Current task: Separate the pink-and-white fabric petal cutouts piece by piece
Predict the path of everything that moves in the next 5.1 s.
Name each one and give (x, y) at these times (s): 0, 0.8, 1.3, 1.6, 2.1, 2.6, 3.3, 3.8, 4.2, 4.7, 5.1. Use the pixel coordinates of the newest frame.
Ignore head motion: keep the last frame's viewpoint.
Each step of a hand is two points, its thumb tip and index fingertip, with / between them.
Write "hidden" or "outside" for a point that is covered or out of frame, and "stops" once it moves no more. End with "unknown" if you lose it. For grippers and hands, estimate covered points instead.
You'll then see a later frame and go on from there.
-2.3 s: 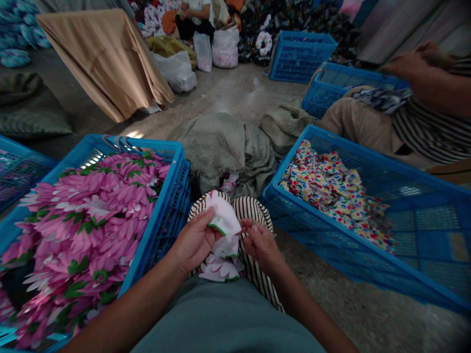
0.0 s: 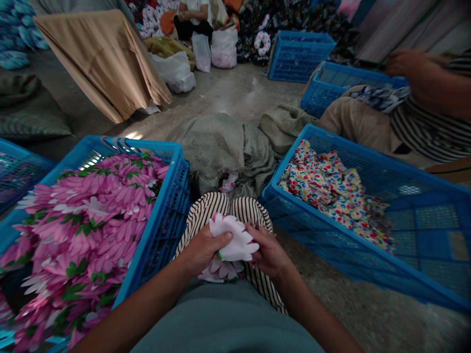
pink-and-white fabric petal cutout: (234, 238) (231, 227) (231, 231) (224, 231) (233, 233) (227, 246) (229, 264) (222, 246) hidden hidden hidden
small pink-handled scissors: hidden hidden (265, 234) (262, 238) (256, 245) hidden hidden hidden (257, 253) (260, 248) (248, 237)
left hand: (235, 235)/(238, 227) (222, 225)/(224, 222) (222, 221)/(228, 221) (213, 210)/(222, 215) (217, 212)/(226, 221) (221, 216)/(227, 229) (230, 231)/(245, 241) (220, 226)/(228, 234) unknown
right hand: (248, 226)/(242, 235) (247, 231)/(248, 240) (256, 227)/(256, 237) (245, 233)/(246, 245) (258, 227)/(258, 237) (238, 231)/(233, 238) (240, 231)/(241, 248) (227, 238)/(234, 250) (254, 227)/(254, 237) (260, 222)/(261, 231) (252, 222)/(244, 230)

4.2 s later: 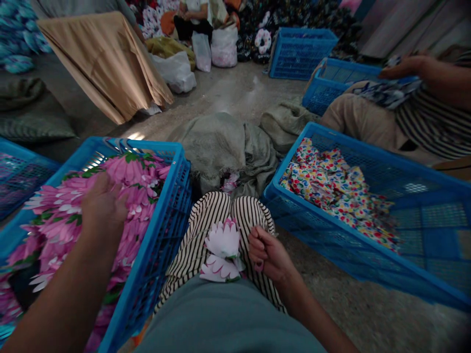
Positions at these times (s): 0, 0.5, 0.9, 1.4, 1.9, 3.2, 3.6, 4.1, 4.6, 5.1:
pink-and-white fabric petal cutout: (222, 239) (228, 235) (223, 234) (227, 242) (231, 269) (225, 243) (232, 241) (233, 240) (227, 231) (230, 230)
small pink-handled scissors: (258, 252) (261, 247) (249, 236) hidden hidden (250, 235) (251, 231) (257, 234) (249, 235) (248, 248)
right hand: (255, 226)/(256, 236) (261, 220)/(262, 230) (253, 220)/(245, 228) (253, 223)/(244, 224) (248, 247)/(242, 256) (242, 238)/(239, 237) (243, 232)/(242, 235) (245, 231)/(245, 239) (246, 232)/(246, 234) (239, 224)/(238, 226)

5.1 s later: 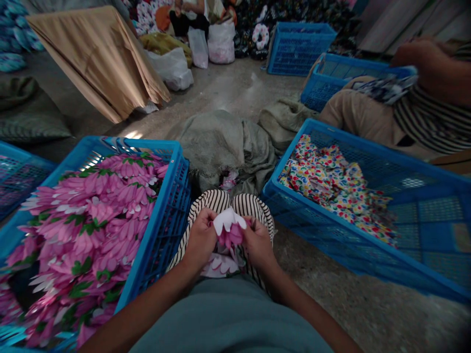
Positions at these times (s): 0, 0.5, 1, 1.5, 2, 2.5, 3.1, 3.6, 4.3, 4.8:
pink-and-white fabric petal cutout: (230, 227) (233, 230) (127, 186) hidden hidden hidden hidden hidden hidden hidden
pink-and-white fabric petal cutout: hidden hidden (220, 233) (222, 236) (219, 238) (234, 242) (232, 240) (235, 248) (236, 253) (237, 255)
small pink-handled scissors: (247, 245) (247, 261) (258, 249) (261, 246) (258, 247) hidden hidden hidden (254, 229) (257, 231)
left hand: (222, 224)/(219, 224) (226, 217)/(229, 225) unknown
right hand: (239, 221)/(238, 223) (246, 224)/(246, 239) (255, 221)/(255, 227) (261, 219)/(262, 225) (258, 219)/(256, 227) (241, 230)/(240, 231) (241, 229)/(238, 233) (265, 215)/(257, 214) (256, 231)/(246, 229) (255, 231)/(248, 234)

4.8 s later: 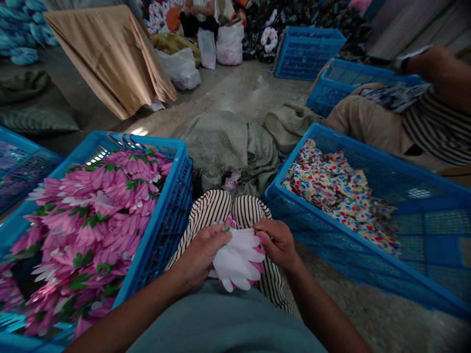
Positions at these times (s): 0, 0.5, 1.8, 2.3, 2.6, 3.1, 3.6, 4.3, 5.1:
pink-and-white fabric petal cutout: (238, 257) (237, 258) (237, 256) (235, 246) (236, 245) (234, 233) (229, 225) (238, 232) (125, 174)
small pink-handled scissors: (259, 234) (261, 236) (281, 231) (265, 239) (264, 240) (251, 240) (240, 239) (246, 259) (261, 250)
left hand: (235, 234)/(232, 241) (234, 234)/(231, 244) (233, 232)/(230, 230) (230, 228)/(227, 228) (232, 228)/(230, 228) (241, 238)/(242, 244) (234, 231)/(233, 224) (229, 215)/(234, 218) (113, 169)/(126, 175)
right hand: (258, 233)/(250, 236) (261, 242)/(257, 231) (284, 226)/(275, 222) (257, 248)/(250, 246) (252, 249)/(250, 251) (242, 242)/(242, 253) (226, 243)/(233, 232) (247, 220)/(247, 233) (261, 223)/(257, 227)

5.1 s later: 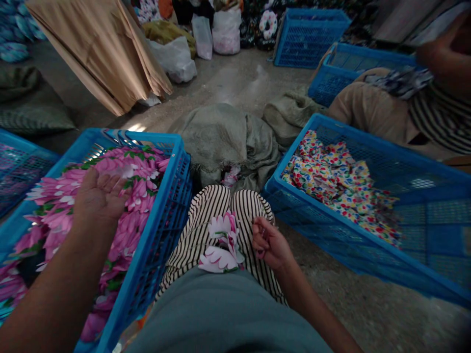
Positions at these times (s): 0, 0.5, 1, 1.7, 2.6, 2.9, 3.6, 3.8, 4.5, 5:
pink-and-white fabric petal cutout: (118, 172) (93, 177) hidden hidden hidden hidden hidden hidden hidden hidden
pink-and-white fabric petal cutout: (217, 260) (223, 262) (229, 235) (234, 232) (217, 226) (217, 228) (218, 230) (220, 230) (223, 242) (225, 225)
small pink-handled scissors: (261, 244) (259, 245) (251, 232) hidden (239, 231) hidden hidden hidden hidden (264, 212)
left hand: (105, 167)/(119, 173) (219, 258)/(220, 261) (224, 220)/(222, 233) (237, 227)/(238, 224) (225, 222)/(230, 227) (228, 229)/(224, 240) (230, 225)/(230, 240) (232, 227)/(231, 241) (238, 231)/(242, 245) (221, 216)/(240, 220)
right hand: (260, 218)/(256, 222) (261, 218)/(259, 222) (246, 233)/(246, 220) (244, 226)/(244, 234) (234, 235)/(232, 231) (225, 233)/(230, 232) (231, 231)/(228, 233) (234, 237)/(230, 238) (237, 222)/(238, 223) (251, 213)/(253, 219)

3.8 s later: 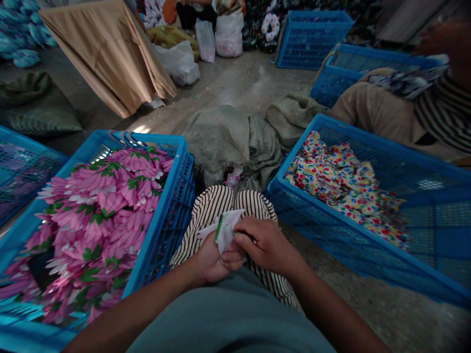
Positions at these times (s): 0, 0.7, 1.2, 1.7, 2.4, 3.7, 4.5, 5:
pink-and-white fabric petal cutout: (224, 228) (227, 240) (229, 223) (234, 223) (239, 244) (234, 219) (224, 228) hidden
small pink-handled scissors: hidden hidden (267, 211) (260, 219) hidden hidden hidden (255, 242)
left hand: (235, 226)/(234, 239) (242, 230)/(246, 243) (225, 215)/(243, 219) (241, 232)/(231, 217) (238, 226)/(239, 231) (227, 216)/(227, 215) (219, 199)/(231, 214) (190, 212)/(187, 205)
right hand: (238, 235)/(234, 236) (241, 220)/(241, 222) (254, 212)/(256, 218) (248, 213)/(252, 222) (242, 230)/(243, 230) (246, 215)/(247, 222) (239, 224)/(236, 228) (250, 216)/(250, 222)

